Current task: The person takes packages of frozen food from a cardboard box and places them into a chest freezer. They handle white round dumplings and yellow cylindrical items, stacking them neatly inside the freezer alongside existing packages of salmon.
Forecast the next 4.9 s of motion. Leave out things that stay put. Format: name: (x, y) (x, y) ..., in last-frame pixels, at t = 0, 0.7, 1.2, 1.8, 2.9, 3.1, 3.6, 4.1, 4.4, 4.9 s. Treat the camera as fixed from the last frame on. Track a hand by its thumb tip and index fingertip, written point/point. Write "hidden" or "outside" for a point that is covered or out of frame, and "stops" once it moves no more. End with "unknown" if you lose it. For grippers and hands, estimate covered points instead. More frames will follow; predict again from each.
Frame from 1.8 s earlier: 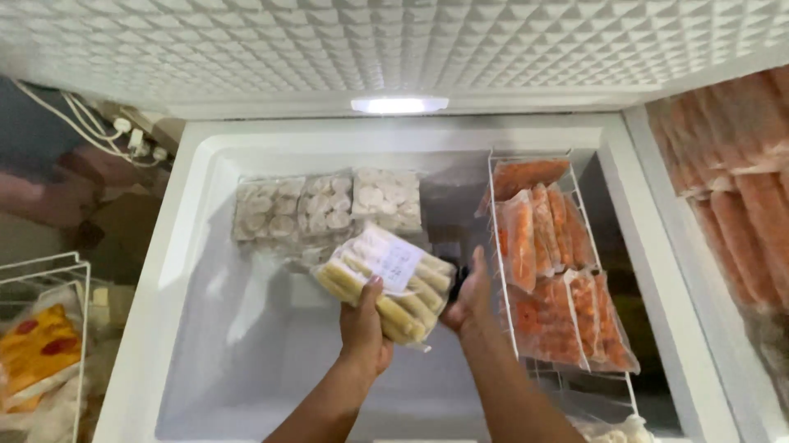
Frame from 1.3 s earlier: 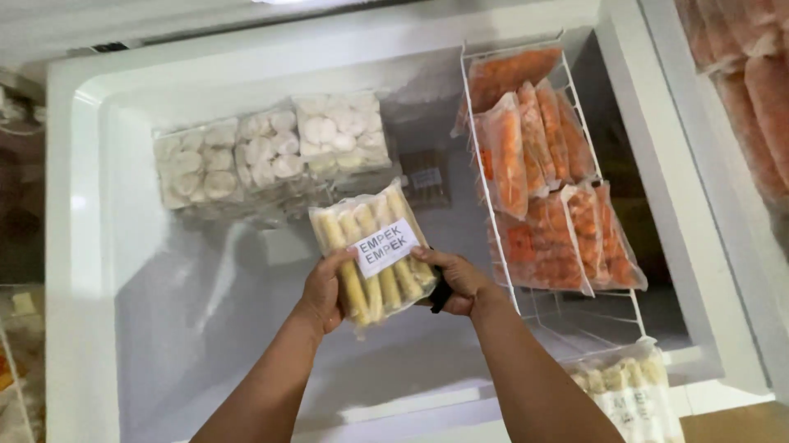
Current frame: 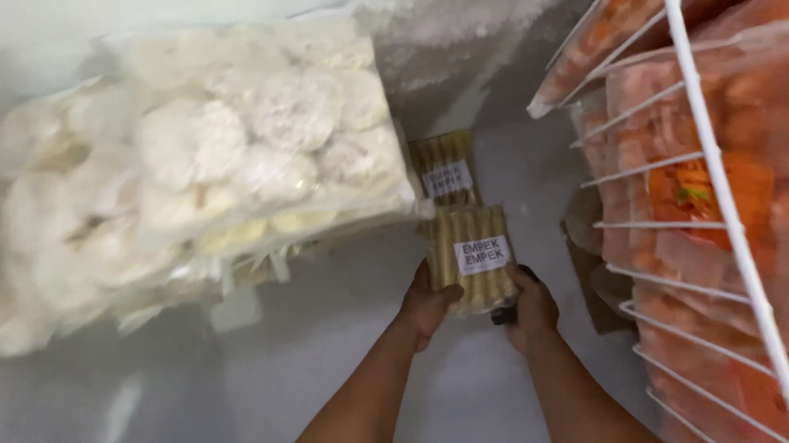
yellow empek-empek package: (472, 258) (461, 172) (473, 160) stops
black cloth: (508, 308) (499, 207) (498, 232) (441, 351) hidden outside hidden hidden hidden hidden
left hand: (461, 290)/(438, 254) (468, 228)/(462, 231) (461, 234)/(453, 235) (416, 342)/(417, 346) unknown
right hand: (510, 259)/(499, 265) (499, 195)/(497, 185) (512, 208)/(507, 208) (440, 307)/(436, 331) unknown

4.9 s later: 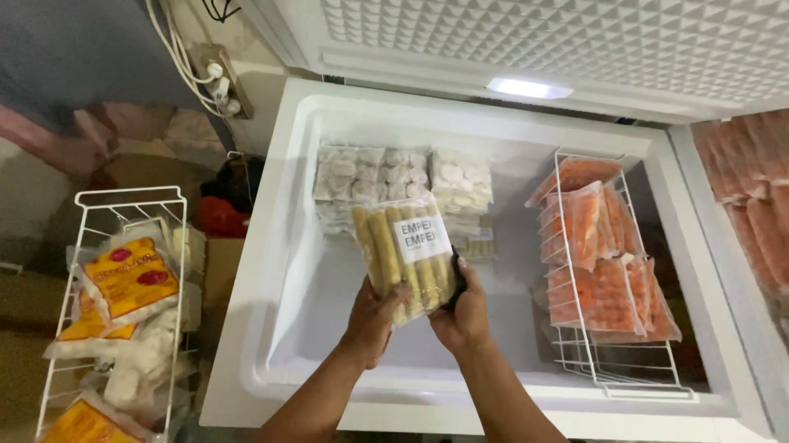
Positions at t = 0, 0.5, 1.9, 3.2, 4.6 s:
yellow empek-empek package: (404, 256) (431, 230) (534, 245) (537, 283) (524, 249)
black cloth: (456, 278) (458, 280) (541, 281) (566, 245) (556, 275)
left hand: (404, 289)/(400, 269) (449, 269)/(428, 252) (501, 250)/(513, 260) (529, 250)/(561, 265) (516, 231)/(534, 218)
right hand: (458, 265)/(435, 262) (466, 262)/(445, 255) (576, 273)/(547, 245) (557, 239)/(535, 225) (558, 233)/(511, 236)

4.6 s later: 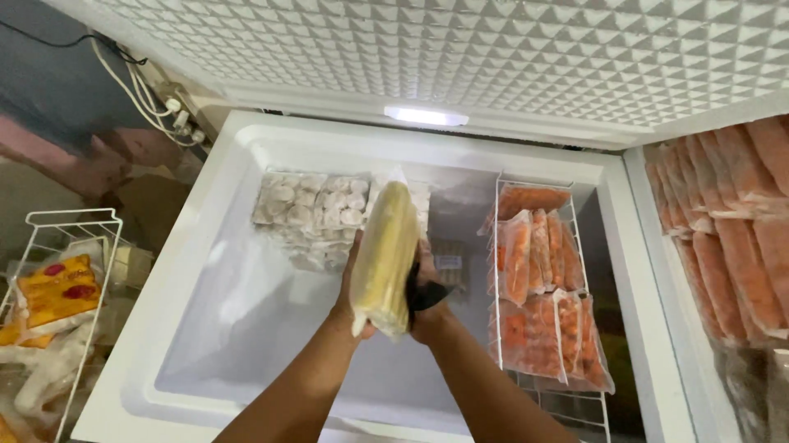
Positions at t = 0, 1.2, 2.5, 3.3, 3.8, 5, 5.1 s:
yellow empek-empek package: (386, 258) (390, 238) (363, 251) (298, 297) (330, 278) (362, 305) (378, 305)
black cloth: (422, 289) (412, 259) (438, 243) (294, 236) hidden (325, 341) (335, 343)
left hand: (364, 236)/(403, 227) (397, 261)/(382, 244) (357, 243)/(368, 241) (327, 290)/(332, 263) (299, 269)/(321, 266) (336, 283)/(355, 300) (345, 285)/(362, 301)
right hand: (420, 244)/(386, 245) (418, 235)/(428, 226) (430, 254)/(431, 236) (276, 268)/(273, 237) (411, 254)/(376, 256) (392, 315)/(390, 298) (413, 317)/(408, 295)

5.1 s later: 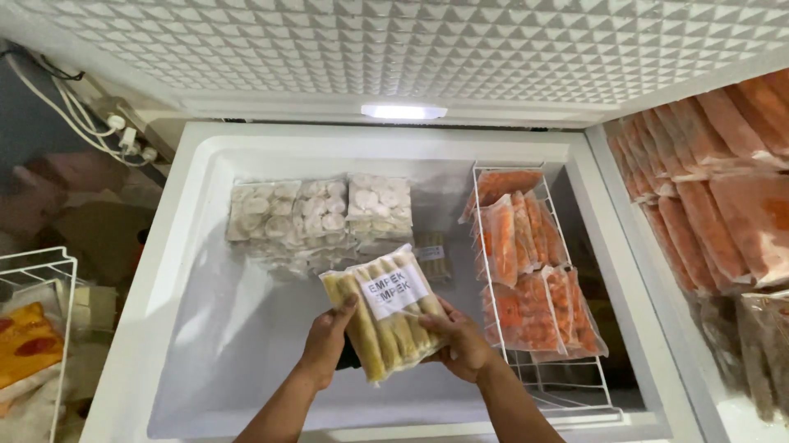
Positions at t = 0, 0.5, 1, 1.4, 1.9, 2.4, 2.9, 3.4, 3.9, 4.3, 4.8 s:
yellow empek-empek package: (386, 310) (422, 303) (432, 295) (428, 282) (425, 276) (437, 253) stops
black cloth: (348, 354) (385, 351) (394, 322) (405, 301) (404, 310) (427, 280) (422, 278) (418, 277) (402, 309) (402, 313) (471, 356)
left hand: (349, 296)/(366, 308) (382, 289)/(391, 291) (409, 277)/(395, 283) (396, 281)/(402, 278) (395, 290)/(398, 294) (429, 282)/(424, 268) (416, 275)/(419, 271) (418, 274)/(423, 270) (400, 284)/(399, 292) (397, 301)/(393, 311) (460, 346)/(457, 361)
right hand: (423, 316)/(412, 295) (475, 299)/(465, 290) (451, 308)/(436, 299) (440, 296)/(427, 291) (434, 287)/(429, 283) (450, 263)/(445, 257) (441, 261)/(437, 262) (443, 259)/(450, 272) (428, 285)/(422, 295) (409, 298)/(397, 313) (479, 346)/(481, 342)

